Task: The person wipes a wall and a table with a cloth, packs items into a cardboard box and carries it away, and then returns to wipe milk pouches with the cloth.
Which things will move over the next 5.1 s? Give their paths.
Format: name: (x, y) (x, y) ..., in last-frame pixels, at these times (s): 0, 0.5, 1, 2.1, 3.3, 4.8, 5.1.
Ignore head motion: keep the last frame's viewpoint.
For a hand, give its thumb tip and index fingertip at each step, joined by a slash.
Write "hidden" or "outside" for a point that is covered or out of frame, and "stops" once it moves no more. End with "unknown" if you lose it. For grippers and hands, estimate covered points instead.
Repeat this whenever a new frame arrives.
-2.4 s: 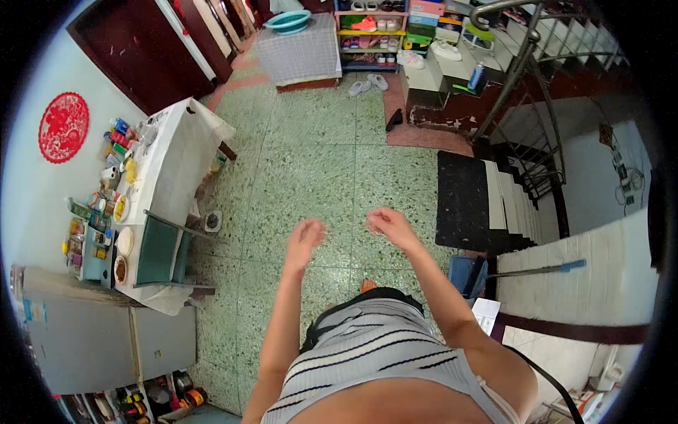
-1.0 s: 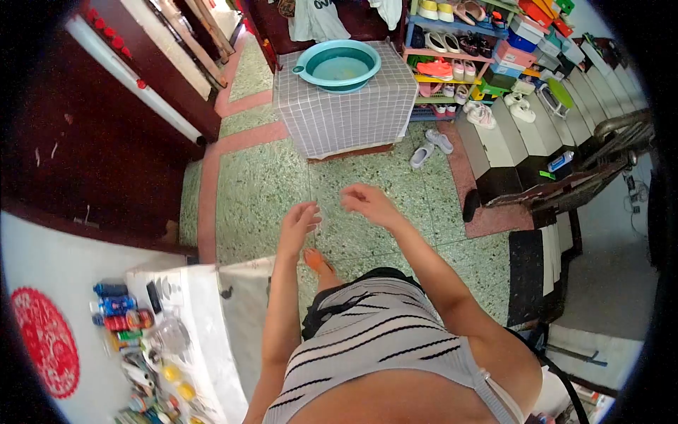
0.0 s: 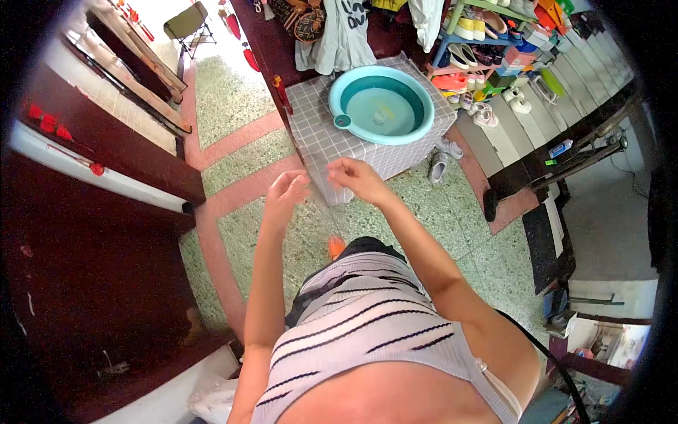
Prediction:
left hand: (301, 176)/(304, 174) (253, 111)/(261, 111) (194, 89)/(201, 90) (225, 13)/(229, 15) outside (407, 8)/(412, 10) outside/(413, 2)
right hand: (332, 177)/(329, 171) (276, 122)/(277, 119) (194, 97)/(197, 96) (233, 20)/(237, 19) outside outside outside

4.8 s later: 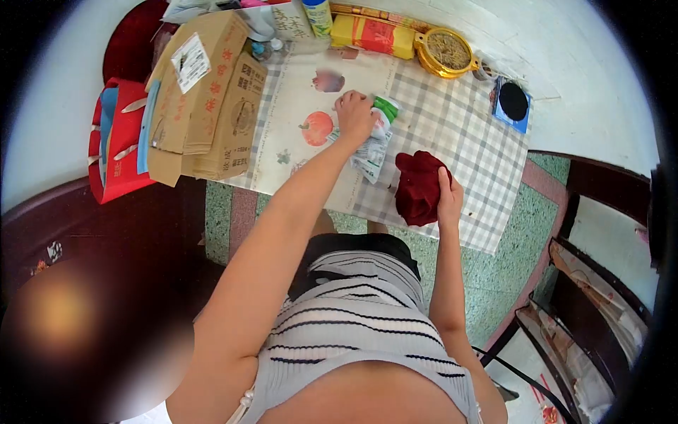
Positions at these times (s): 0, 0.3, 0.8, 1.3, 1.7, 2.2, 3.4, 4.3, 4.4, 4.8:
dark red cloth: (421, 188) (427, 180) (424, 174) (417, 175) (411, 183) stops
green and white milk pouch: (379, 113) (351, 116) (307, 135) (304, 139) (295, 161) (298, 157) (283, 162) stops
green and white milk pouch: (354, 129) (354, 129) (354, 129) (354, 129) (354, 129) (364, 121) (314, 160) (313, 163) (315, 164) (319, 161)
green and white milk pouch: (370, 158) (370, 158) (370, 158) (370, 158) (370, 158) (370, 158) (370, 158) (403, 133) (401, 134) (335, 154)
left hand: (377, 112)/(367, 101) (347, 114)/(353, 110) (302, 113)/(316, 115) (292, 122)/(309, 123) (285, 143)/(298, 146) (298, 136)/(284, 133) (306, 142)/(321, 145) (303, 143)/(315, 147) (303, 143)/(318, 149) (301, 140)/(330, 135)
right hand: (443, 169)/(431, 173) (447, 165)/(437, 170) (436, 157)/(428, 158) (419, 162)/(426, 158) (347, 144)/(348, 117) (398, 105)/(366, 102) (345, 162)/(355, 131) (414, 129)/(407, 124) (412, 128)/(406, 124) (348, 162)/(337, 143)

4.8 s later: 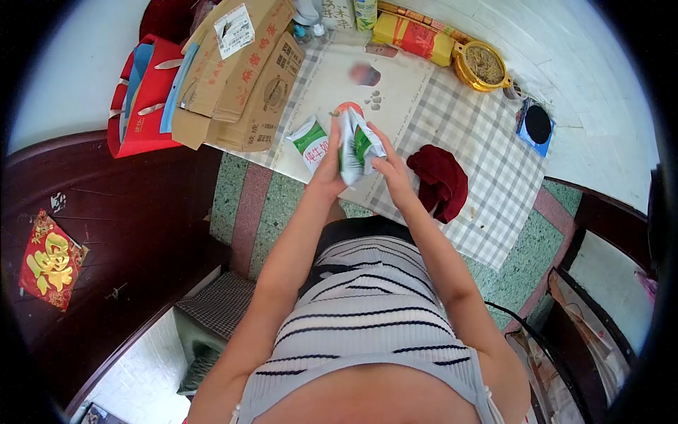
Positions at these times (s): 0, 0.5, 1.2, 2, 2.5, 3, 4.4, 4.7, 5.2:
dark red cloth: (440, 181) (440, 181) (440, 181) (421, 150) (434, 133) (423, 135) (197, 84) (196, 87) (193, 82)
green and white milk pouch: (347, 148) (362, 151) (369, 155) (377, 142) (388, 154) (372, 145) (216, 90) (89, 91) (126, 100)
green and white milk pouch: (367, 142) (380, 149) (386, 178) (390, 164) (399, 190) (402, 147) hidden hidden hidden
left hand: (334, 124)/(362, 125) (373, 140)/(373, 136) (353, 126)/(369, 140) (384, 142)/(379, 136) (373, 140)/(386, 143) (345, 119)/(365, 116) (202, 64)/(214, 69) (83, 80)/(97, 74) (130, 90)/(128, 92)
right hand: (379, 152)/(370, 133) (363, 151)/(380, 119) (407, 133)/(386, 131) (411, 175)/(428, 138) (437, 144)/(444, 125) (424, 149)/(437, 122) (238, 100)/(252, 68) (234, 85)/(249, 63) (235, 82)/(244, 60)

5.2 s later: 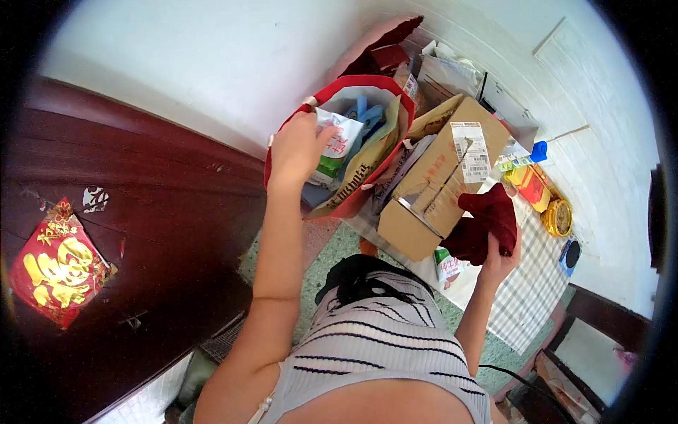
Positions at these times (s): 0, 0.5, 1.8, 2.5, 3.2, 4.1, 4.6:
dark red cloth: (486, 223) (520, 258) (504, 247) (476, 270) (496, 257) (508, 276) (549, 267)
green and white milk pouch: (448, 266) (448, 266) (475, 237) (496, 232) (348, 134) (504, 223) (498, 266)
left hand: (334, 131)/(318, 127) (461, 203)/(457, 174) (477, 224)/(475, 236) (493, 217)/(497, 195) (335, 128)/(322, 109) (506, 205)/(517, 207) (516, 240)/(520, 237)
right hand: (492, 229)/(506, 216) (526, 260)/(537, 251) (492, 261)/(512, 247) (492, 252)/(488, 227) (516, 255)/(504, 234) (510, 277)/(513, 263) (535, 268)/(542, 249)

